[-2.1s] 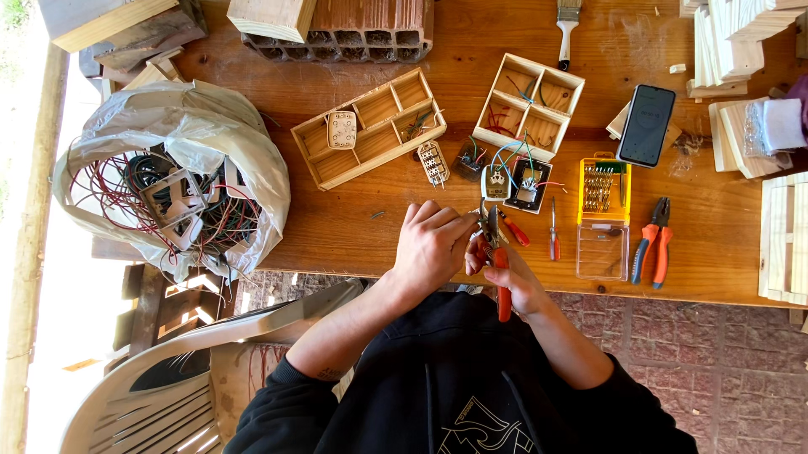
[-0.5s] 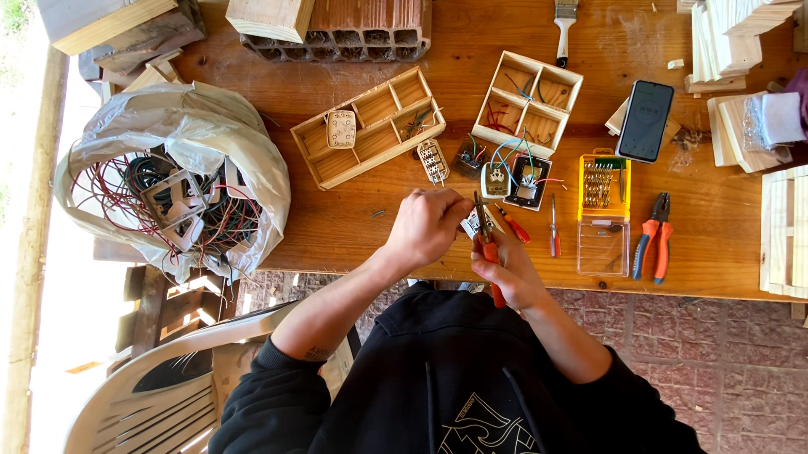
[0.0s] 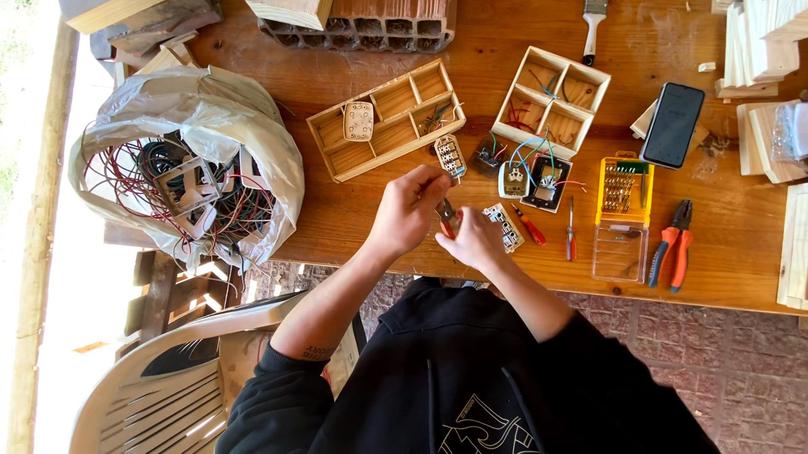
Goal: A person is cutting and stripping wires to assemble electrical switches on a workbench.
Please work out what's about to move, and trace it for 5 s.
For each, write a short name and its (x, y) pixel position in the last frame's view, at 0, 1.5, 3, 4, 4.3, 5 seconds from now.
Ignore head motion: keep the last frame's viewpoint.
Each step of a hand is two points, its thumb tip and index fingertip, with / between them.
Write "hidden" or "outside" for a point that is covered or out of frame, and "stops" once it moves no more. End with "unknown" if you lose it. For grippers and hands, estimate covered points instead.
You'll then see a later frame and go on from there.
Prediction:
short green wire: (452, 180) (549, 160) (511, 141) (491, 171) (482, 174) (461, 208)
left hand: (445, 180)/(451, 191) (460, 156)/(460, 155) (503, 147)/(510, 157) (481, 172)/(479, 167) (478, 180)/(474, 177) (457, 211)/(448, 212)
right hand: (432, 234)/(458, 221) (553, 159)/(557, 151) (517, 135)/(517, 126) (496, 171)/(498, 171) (486, 174)/(490, 173) (467, 208)/(469, 210)

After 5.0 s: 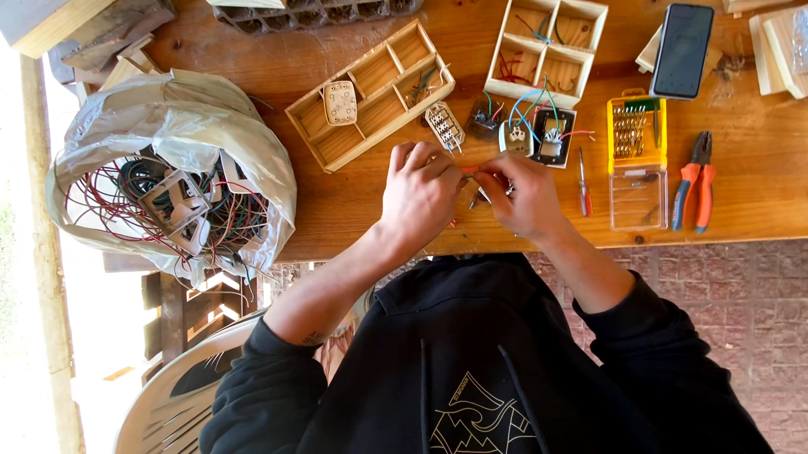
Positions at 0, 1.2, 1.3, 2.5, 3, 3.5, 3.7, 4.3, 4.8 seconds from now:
red-handled cutting shears: (453, 195) (453, 195) (453, 195) (453, 195) (453, 195) (453, 195) (453, 195) (436, 179) (437, 183)
short green wire: (468, 174) (402, 253) (407, 252) (428, 236) (419, 194) (417, 189) (413, 196) (408, 198) (421, 193)
small green wire offcut: (391, 190) (391, 190) (391, 190) (409, 141) hidden hidden hidden hidden hidden
left hand: (465, 178)/(455, 181) (408, 251)/(396, 251) (410, 254)/(398, 254) (429, 238)/(423, 239) (424, 197)/(424, 193) (415, 192)/(411, 184) (411, 201)/(408, 196) (408, 208)/(408, 199) (421, 201)/(421, 193)
right hand: (475, 173)/(478, 175) (483, 211)/(480, 208) (483, 208)/(483, 207) (415, 146)/(412, 145) (416, 116)/(418, 121) (422, 190)/(421, 185) (418, 196)/(419, 192) (414, 206)/(441, 163) (444, 204)/(452, 171)

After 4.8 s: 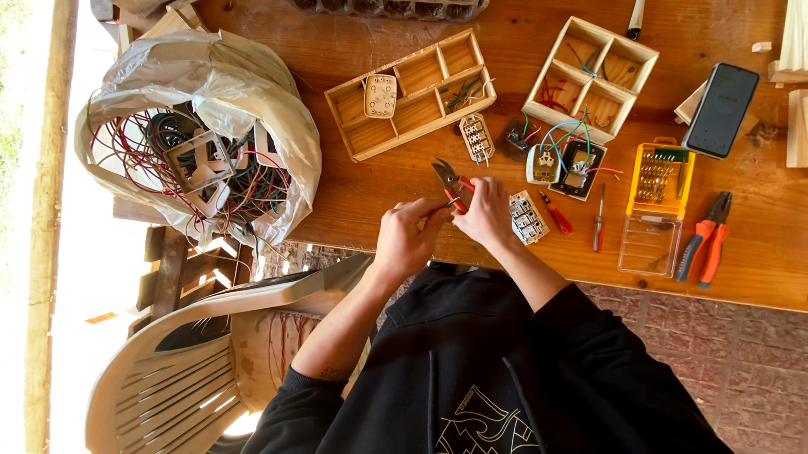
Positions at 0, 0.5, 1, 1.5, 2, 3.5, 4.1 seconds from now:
red-handled cutting shears: (456, 193) (515, 240) (551, 245) (544, 239) (548, 231) (542, 231) (522, 231)
short green wire: (449, 203) (500, 192) (538, 213) (537, 202) (542, 194) (529, 186) (505, 178)
left hand: (448, 211)/(449, 202) (490, 198)/(493, 190) (529, 213)/(534, 214) (528, 201)/(531, 205) (541, 192)/(533, 194) (524, 189)/(519, 188) (496, 169)/(487, 201)
right hand: (460, 215)/(474, 184) (504, 259)/(495, 235) (536, 271)/(520, 245) (528, 261)/(520, 241) (528, 252)/(521, 233) (522, 250)/(516, 236) (500, 248)/(500, 231)

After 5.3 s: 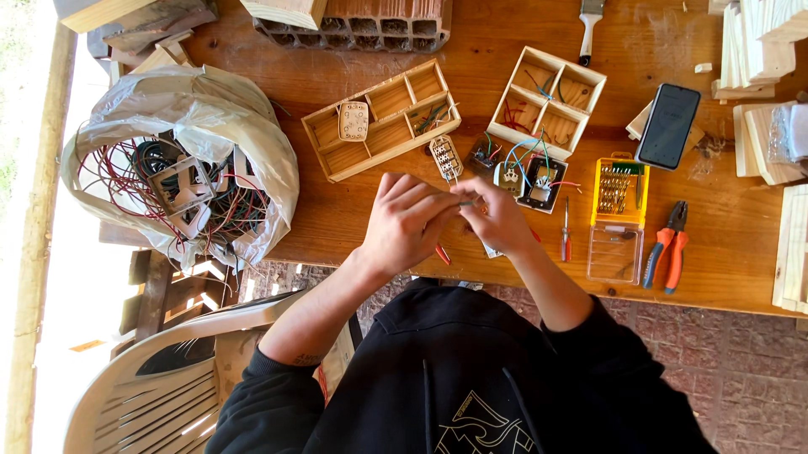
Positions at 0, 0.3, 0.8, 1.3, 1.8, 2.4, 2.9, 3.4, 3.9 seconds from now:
red-handled cutting shears: (441, 240) (441, 228) (442, 209) (484, 240) (487, 241) (481, 236) (477, 233) (466, 226) (451, 222)
short green wire: (466, 203) (469, 207) (449, 201) (471, 207) (474, 210) (471, 206) (466, 201) (457, 193) (443, 184)
left hand: (459, 207)/(459, 203) (461, 208)/(461, 204) (443, 205)/(444, 199) (458, 204)/(465, 205) (454, 209)/(471, 209) (463, 206)/(464, 207) (463, 198)/(453, 205) (453, 193)/(450, 192) (437, 185)/(439, 206)
right hand: (454, 200)/(446, 197) (439, 250)/(452, 215) (441, 225)/(444, 232) (471, 272)/(455, 229) (473, 267)/(460, 210) (469, 265)/(461, 240) (464, 264)/(460, 242) (453, 250)/(453, 234) (443, 246)/(447, 227)

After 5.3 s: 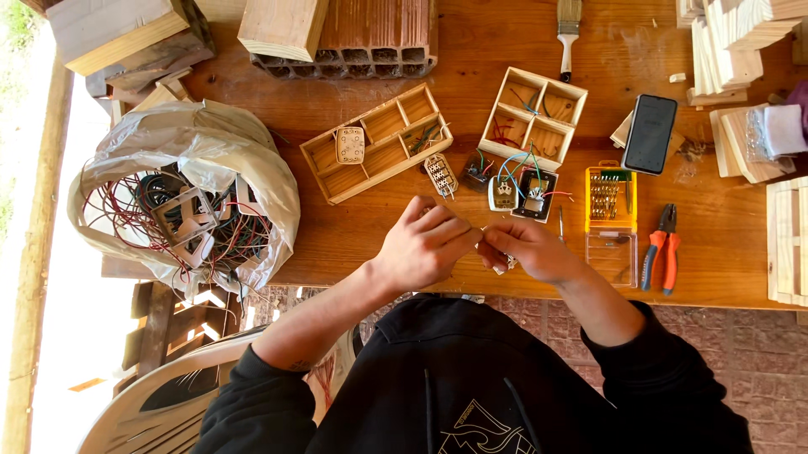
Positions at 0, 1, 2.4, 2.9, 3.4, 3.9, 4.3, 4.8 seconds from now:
red-handled cutting shears: hidden (435, 235) (449, 235) (498, 268) (501, 261) (501, 255) stops
short green wire: (482, 231) (496, 255) (455, 235) (484, 231) (489, 235) (492, 230) stops
left hand: (468, 233)/(471, 239) (485, 257)/(486, 256) (440, 238)/(447, 233) (469, 230)/(477, 233) (474, 233)/(483, 237) (476, 229)/(487, 233) (481, 228)/(487, 228) (485, 221)/(482, 232)
right hand: (487, 234)/(482, 260) (500, 251)/(500, 276) (444, 260)/(448, 266) (488, 307)/(469, 272) (493, 296)/(475, 263) (491, 291)/(477, 267) (496, 289)/(486, 269) (491, 288)/(484, 264)

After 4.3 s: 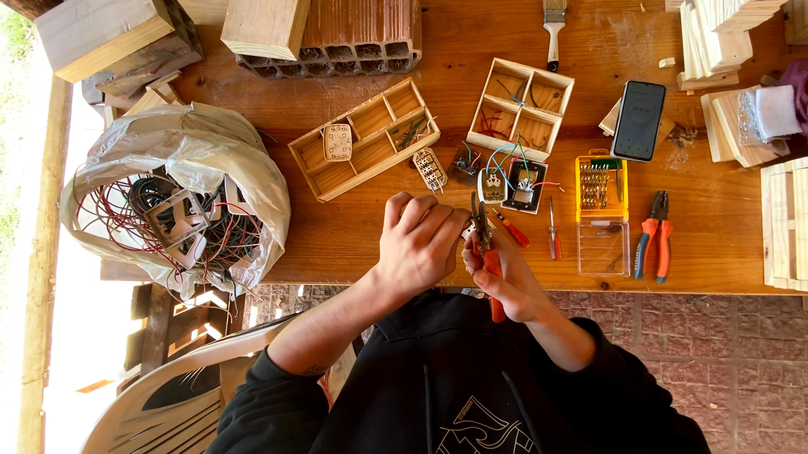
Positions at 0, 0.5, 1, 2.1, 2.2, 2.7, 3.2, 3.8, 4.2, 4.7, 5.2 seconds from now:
red-handled cutting shears: (486, 246) (486, 246) (485, 245) hidden hidden (457, 228) stops
short green wire: (472, 218) (471, 217) (474, 212) (439, 199) (439, 201) (460, 212) (469, 215) (468, 222) (455, 227) (442, 250) (433, 274)
left hand: (457, 218)/(464, 218) (463, 211)/(461, 222) (466, 211)/(464, 213) (428, 201)/(431, 195) (429, 204)/(431, 197) (450, 212)/(450, 211) (464, 214)/(460, 217) (460, 221)/(459, 227) (448, 228)/(440, 227) (423, 241)/(418, 248) (416, 268)/(411, 269)
right hand: (476, 278)/(469, 259) (472, 278)/(467, 255) (472, 274)/(469, 257) (420, 238)/(429, 220) (418, 229)/(424, 218) (469, 207)/(451, 222) (474, 212)/(466, 221) (475, 218)/(467, 219) (462, 229)/(458, 231) (439, 255)/(457, 276) (439, 279)/(460, 307)

